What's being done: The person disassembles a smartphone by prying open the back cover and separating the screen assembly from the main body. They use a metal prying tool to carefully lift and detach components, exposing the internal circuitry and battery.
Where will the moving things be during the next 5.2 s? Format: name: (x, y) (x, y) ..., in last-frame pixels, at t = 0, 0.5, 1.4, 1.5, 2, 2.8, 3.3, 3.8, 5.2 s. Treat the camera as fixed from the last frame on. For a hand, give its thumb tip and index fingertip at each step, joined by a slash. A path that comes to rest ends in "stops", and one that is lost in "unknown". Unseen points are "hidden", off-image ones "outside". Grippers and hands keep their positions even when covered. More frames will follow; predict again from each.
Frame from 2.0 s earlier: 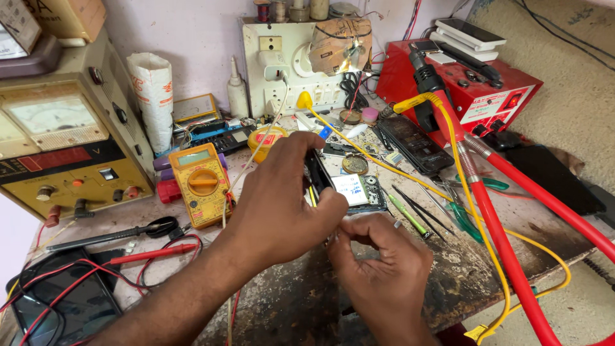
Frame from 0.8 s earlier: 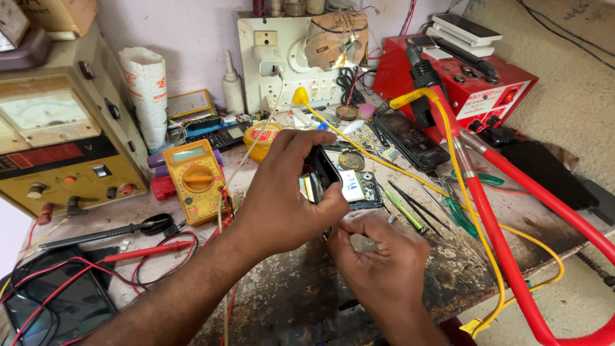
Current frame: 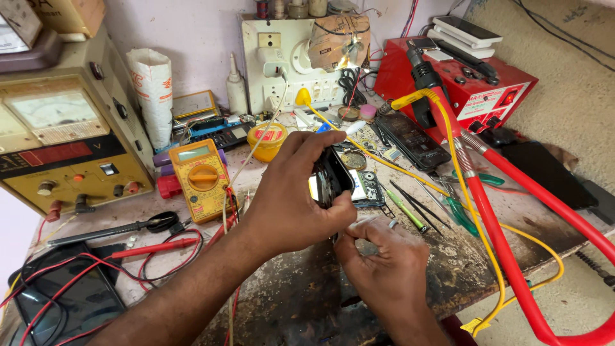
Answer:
phone mid-frame with grey plate: (324, 185) (324, 186) (327, 187) (328, 186) (327, 185) (327, 187) (326, 186) (327, 189) (357, 202)
phone screen assembly: (339, 176) (341, 176) (345, 177) (346, 177) (346, 176) (345, 178) (345, 179) (346, 183) (376, 209)
thin metal razor blade: (334, 238) hidden hidden hidden hidden hidden hidden (340, 254) hidden
left hand: (340, 199)/(339, 135) (339, 201)/(337, 129) (341, 206)/(334, 126) (343, 206)/(333, 125) (340, 207)/(332, 124) (342, 211)/(333, 122) (339, 213)/(332, 124) (342, 215)/(333, 124) (358, 269)/(356, 156)
right hand: (342, 237)/(350, 233) (344, 234)/(352, 227) (342, 239)/(351, 233) (343, 240)/(350, 235) (344, 243)/(350, 237) (341, 252)/(348, 247) (340, 255)/(347, 244) (342, 258)/(349, 252) (350, 261)/(359, 199)

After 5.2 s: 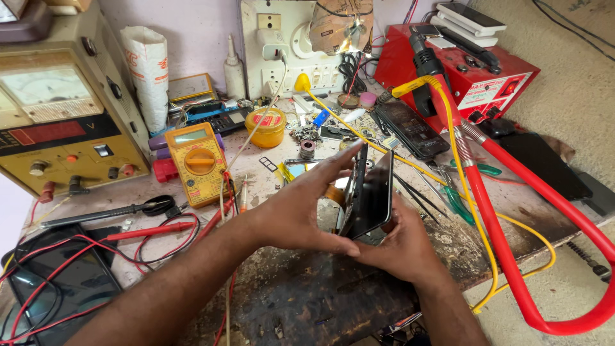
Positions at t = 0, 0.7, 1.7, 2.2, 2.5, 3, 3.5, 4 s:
phone mid-frame with grey plate: (354, 187) (351, 186) (321, 159) (328, 168) (317, 185) (297, 182) (289, 178) (278, 174)
phone screen assembly: (373, 195) (387, 204) (420, 188) (423, 187) (425, 186) (426, 188) (424, 192) (434, 207)
left hand: (353, 255)/(354, 141) (344, 251)/(357, 164) (336, 223)/(337, 134) (347, 222)/(337, 134) (354, 230)/(346, 153) (351, 218)/(346, 151) (341, 194)/(342, 159) (325, 186)/(333, 168)
right hand: (345, 247)/(356, 186) (352, 249)/(370, 180) (371, 224)/(398, 162) (405, 196)/(403, 173) (399, 189)/(405, 177) (415, 187)/(410, 180) (410, 190)/(410, 179) (401, 209)/(426, 185)

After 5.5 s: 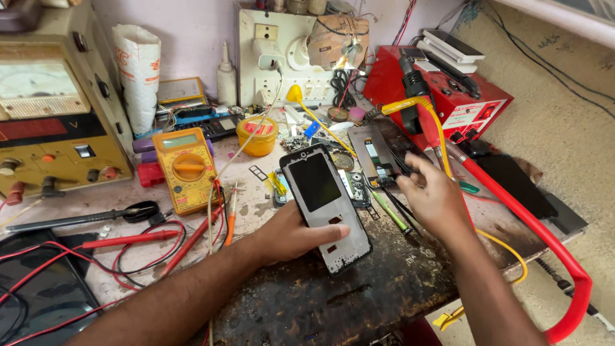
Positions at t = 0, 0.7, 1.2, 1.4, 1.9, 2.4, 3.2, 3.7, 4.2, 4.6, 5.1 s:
phone mid-frame with grey plate: (326, 209) (330, 217) (331, 220) (330, 224) (330, 231) (339, 235) (338, 268) stops
black metal tweezers: (402, 210) (398, 206) (411, 217) (434, 203) (425, 244) (390, 219) (420, 300) (432, 328) outside (411, 341) (430, 333)
left hand: (339, 233)/(338, 225) (340, 233)/(352, 219) (337, 231)/(341, 227) (332, 216)/(342, 217) (333, 226)/(338, 203) (323, 206)/(333, 175) (310, 265)/(324, 203) (355, 321)/(319, 215) (357, 319)/(317, 216) stops
right hand: (399, 178)/(408, 156) (410, 221)/(410, 203) (421, 233)/(424, 215) (443, 220)/(447, 198) (408, 223)/(417, 219) (359, 200)/(368, 185) (394, 288)/(399, 266) (401, 309)/(400, 299) (397, 318)/(406, 325) (380, 308)/(386, 309) (389, 303)/(396, 305)

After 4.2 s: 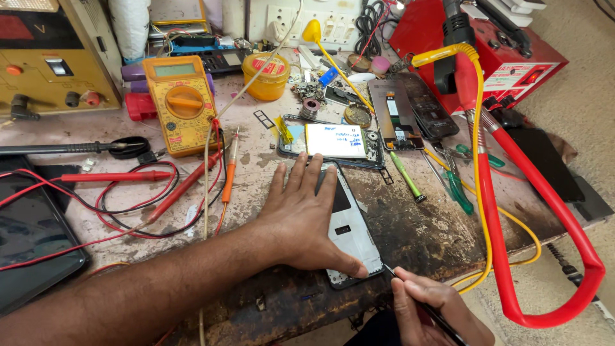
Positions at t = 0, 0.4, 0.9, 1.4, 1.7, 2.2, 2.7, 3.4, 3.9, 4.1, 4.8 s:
black metal tweezers: (430, 310) (414, 305) (436, 300) (415, 309) (402, 298) (388, 235) (370, 177) (385, 214) (398, 225) (397, 225) (403, 223)
right hand: (400, 279)/(409, 288) (384, 268)/(392, 271) (395, 265)/(403, 268) (392, 278)/(402, 286) (378, 264)/(385, 268) (356, 209)/(368, 208) (338, 168)/(347, 167) (351, 193)/(362, 188) (358, 203)/(368, 201) (360, 203)/(370, 200) (361, 199)/(370, 196)

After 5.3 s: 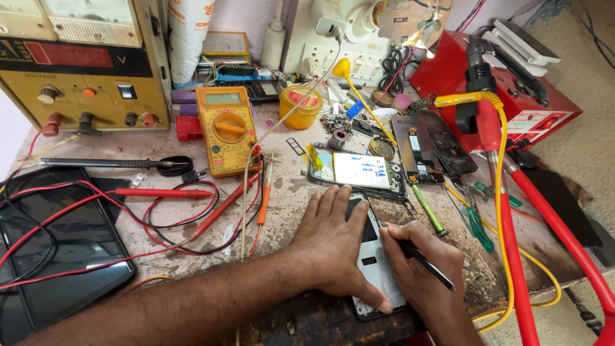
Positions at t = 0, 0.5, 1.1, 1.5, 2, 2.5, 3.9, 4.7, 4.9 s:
phone mid-frame with grey plate: (370, 257) (369, 258) (371, 255) (370, 262) (377, 263) (357, 259) (368, 257) (359, 240) (356, 239)
black metal tweezers: (420, 259) (412, 253) (405, 214) (432, 201) (461, 263) (467, 261) (460, 311) (471, 260) (471, 270)
left hand: (382, 313)/(360, 197) (383, 313)/(354, 197) (382, 311)/(351, 195) (373, 314)/(360, 198) (416, 297)/(361, 199) (384, 277)/(395, 198) (394, 290)/(366, 213) (364, 294)/(412, 195) (357, 296)/(368, 183)
right hand: (384, 234)/(394, 231) (380, 230)/(389, 226) (369, 201)/(377, 197) (395, 194)/(400, 192) (415, 247)/(423, 245) (422, 245)/(430, 243) (418, 274)/(427, 275) (426, 246)/(430, 241) (422, 258)/(426, 253)

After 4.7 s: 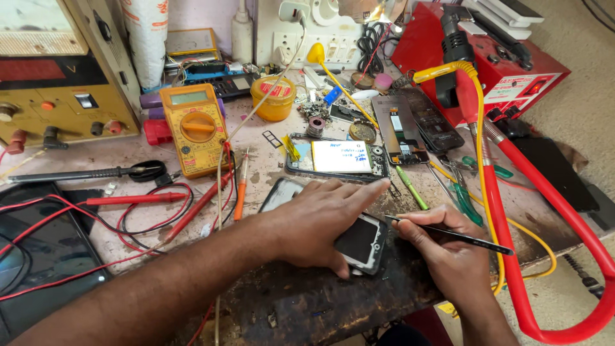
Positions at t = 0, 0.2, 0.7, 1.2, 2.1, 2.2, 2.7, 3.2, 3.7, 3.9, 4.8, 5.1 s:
phone mid-frame with grey plate: (332, 227) (330, 226) (330, 223) (329, 223) (328, 224) (328, 222) (326, 222) (323, 227) (324, 229) (323, 231) (335, 159) (315, 126)
black metal tweezers: (450, 235) (451, 245) (453, 255) (447, 261) (364, 192) (355, 183) (418, 203) (387, 261) (392, 262) (382, 263) (441, 246) (382, 238)
left hand: (341, 281)/(381, 175) (335, 284)/(338, 168) (349, 262)/(292, 184) (348, 263)/(294, 186) (342, 259)/(295, 178) (343, 258)/(296, 176) (335, 252)/(290, 148) (290, 172)/(298, 171) (290, 176)/(294, 171) (290, 169)/(290, 164) (310, 141)/(304, 131) (298, 127)/(285, 110)
right hand: (404, 225)/(408, 220) (403, 238)/(406, 233) (404, 244)/(407, 239) (401, 248)/(406, 245) (327, 192)/(331, 189) (318, 185)/(322, 179) (374, 195)/(379, 187) (348, 264)/(367, 239) (352, 262)/(371, 240) (335, 286)/(360, 237) (414, 211)/(427, 197) (389, 226)/(366, 205)

